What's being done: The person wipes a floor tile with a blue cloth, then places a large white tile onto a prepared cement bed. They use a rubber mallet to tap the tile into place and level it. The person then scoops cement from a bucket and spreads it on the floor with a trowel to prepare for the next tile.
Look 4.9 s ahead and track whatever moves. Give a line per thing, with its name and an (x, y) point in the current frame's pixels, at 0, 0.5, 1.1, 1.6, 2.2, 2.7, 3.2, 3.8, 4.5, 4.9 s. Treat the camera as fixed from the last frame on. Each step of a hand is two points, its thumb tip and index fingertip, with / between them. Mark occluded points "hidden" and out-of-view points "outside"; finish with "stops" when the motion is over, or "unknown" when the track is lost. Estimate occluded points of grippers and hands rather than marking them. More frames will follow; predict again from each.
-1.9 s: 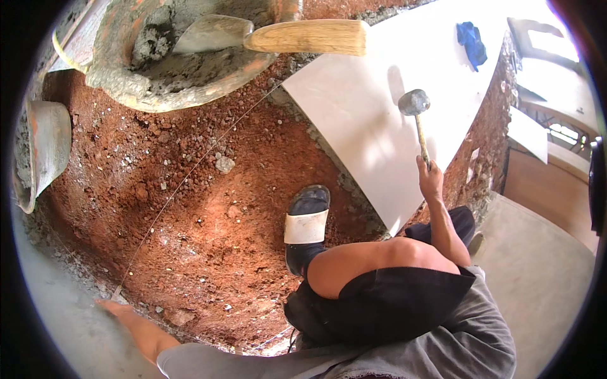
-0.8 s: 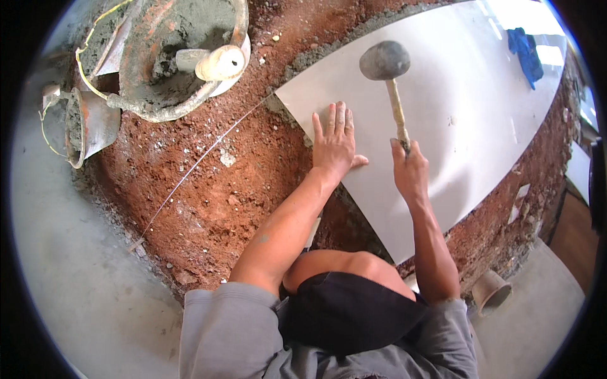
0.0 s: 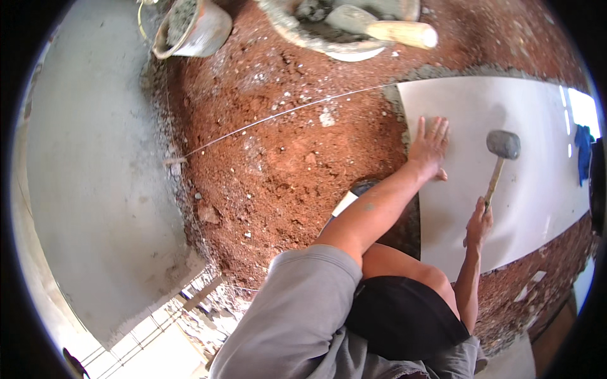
rubber mallet with wooden handle: (499, 165) (501, 180) (492, 186) (521, 189) (485, 179) (498, 242) (513, 262) (515, 244) (535, 239) (543, 231)
left hand: (444, 179)/(447, 128) (306, 135)/(306, 123) (285, 139)/(275, 128) unknown
right hand: (481, 199)/(477, 204) (483, 210)/(479, 215) (472, 219)/(468, 221) (487, 203)/(478, 210) (458, 218)/(451, 225) (476, 256)/(471, 259) (492, 264)/(488, 265) (497, 250)/(488, 255) (508, 253)/(501, 257) (515, 240)/(507, 244)

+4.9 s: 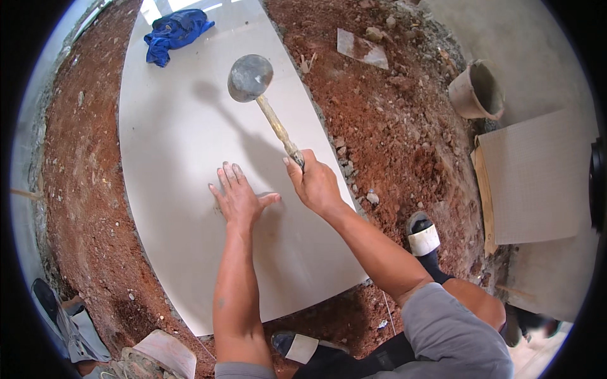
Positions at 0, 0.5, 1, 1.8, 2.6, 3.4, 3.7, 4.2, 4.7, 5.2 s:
rubber mallet with wooden handle: (266, 107) (289, 92) (223, 113) (220, 131) (284, 180) (282, 175) (242, 109) (283, 163) (306, 202) (307, 184)
left hand: (278, 200)/(233, 167) (235, 178)/(194, 166) (235, 173)/(195, 165) (231, 173)/(194, 166) (126, 166)/(112, 180) (207, 123)/(194, 112) (203, 125)/(194, 113) (200, 124)/(186, 115) (230, 115)/(212, 102) (224, 118)/(201, 107)
right hand: (289, 166)/(301, 167) (288, 164)/(290, 161) (250, 157)/(262, 159) (246, 170)/(258, 171) (299, 220)/(307, 218) (295, 211)/(303, 210) (261, 155)/(271, 153) (299, 204)/(306, 205) (317, 240)/(323, 235) (312, 227)/(319, 224)

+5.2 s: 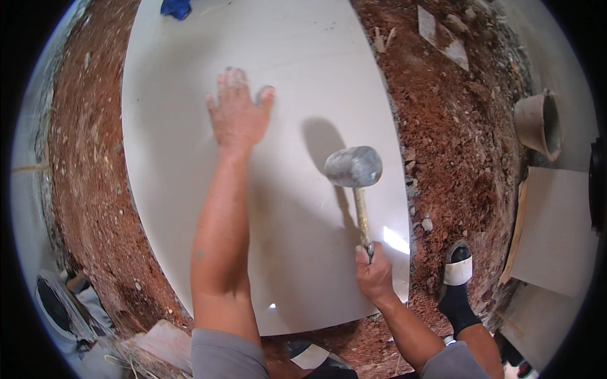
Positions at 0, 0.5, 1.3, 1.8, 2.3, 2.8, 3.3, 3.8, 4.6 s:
rubber mallet with wooden handle: (358, 194) (378, 183) (322, 213) (312, 254) (312, 255) (327, 224) (387, 171) (305, 157) (262, 121)
left hand: (262, 93)/(231, 74) (248, 205)/(203, 180) (270, 205)/(222, 176) (242, 189)/(202, 161) (278, 266)/(258, 224) (303, 242)/(251, 196) (312, 245)/(259, 193) stops
right hand: (356, 250)/(364, 244) (371, 238)/(375, 240) (325, 269)/(331, 268) (322, 300)/(332, 296) (326, 301)/(334, 295) (340, 276)/(346, 272) (356, 241)/(351, 241) (324, 223)/(334, 220) (291, 177)/(308, 177)

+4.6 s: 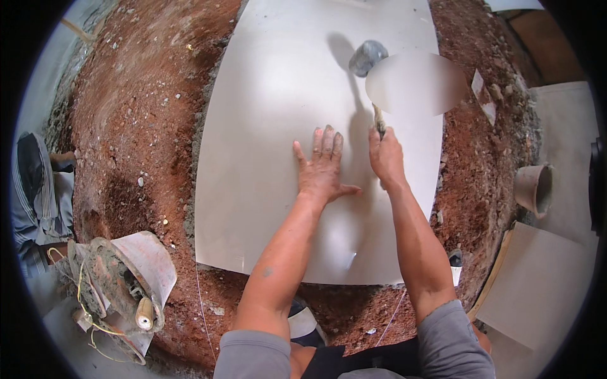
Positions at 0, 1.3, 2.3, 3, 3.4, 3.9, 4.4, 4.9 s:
rubber mallet with wooden handle: (373, 83) (389, 156) (364, 128) (386, 120) (385, 118) (380, 115) (381, 117) (371, 144)
left hand: (358, 197)/(336, 136) (346, 181)/(312, 134) (328, 160)/(301, 115) (331, 122)/(300, 91) (338, 121)/(305, 91) (319, 72)/(293, 47) (297, 60)/(278, 38) (331, 62)/(319, 39)
right hand: (376, 129)/(381, 137) (382, 197)/(384, 200) (371, 177)/(374, 182) (385, 167)/(383, 176) (373, 163)/(370, 173) (376, 160)/(380, 166) (375, 160)/(379, 168) (368, 185)/(374, 185)

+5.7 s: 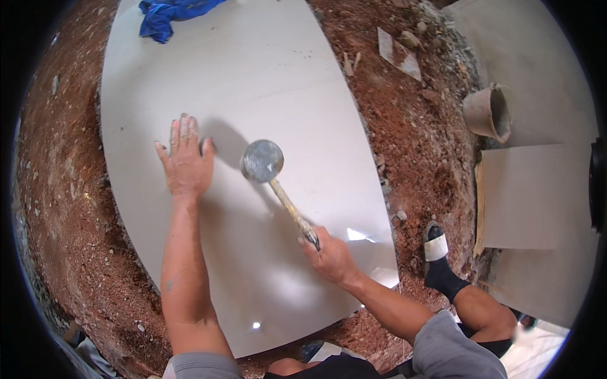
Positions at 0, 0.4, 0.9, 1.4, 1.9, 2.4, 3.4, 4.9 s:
rubber mallet with wooden handle: (277, 188) (334, 253) (338, 256) (338, 256) (298, 263) (287, 247) (303, 256) (303, 256)
right hand: (304, 243)/(309, 234) (347, 287)/(352, 281) (357, 261)/(362, 259) (363, 251)/(370, 240) (335, 257)/(350, 240) (325, 243)/(342, 226) (512, 170)/(510, 160) (563, 283)/(565, 282)

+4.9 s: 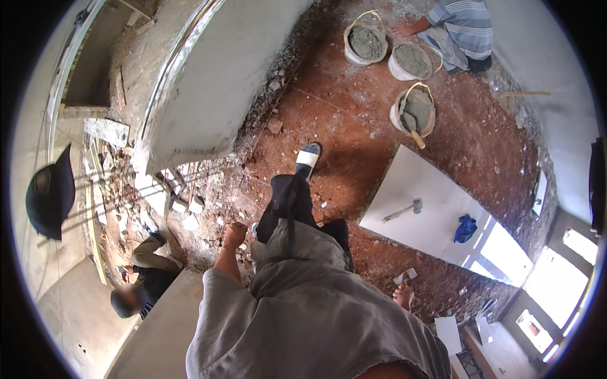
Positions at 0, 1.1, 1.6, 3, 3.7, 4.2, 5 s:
left hand: (244, 228)/(243, 230) (223, 249)/(222, 249) (177, 231)/(178, 232) (216, 205)/(213, 202) (182, 197)/(181, 194) (192, 208)/(192, 203) (178, 195)/(178, 193)
right hand: (404, 282)/(399, 287) (370, 318)/(365, 324) (280, 308)/(288, 306) (250, 313)/(265, 301) (246, 311)/(266, 299) (250, 324)/(266, 308) (240, 320)/(261, 306)

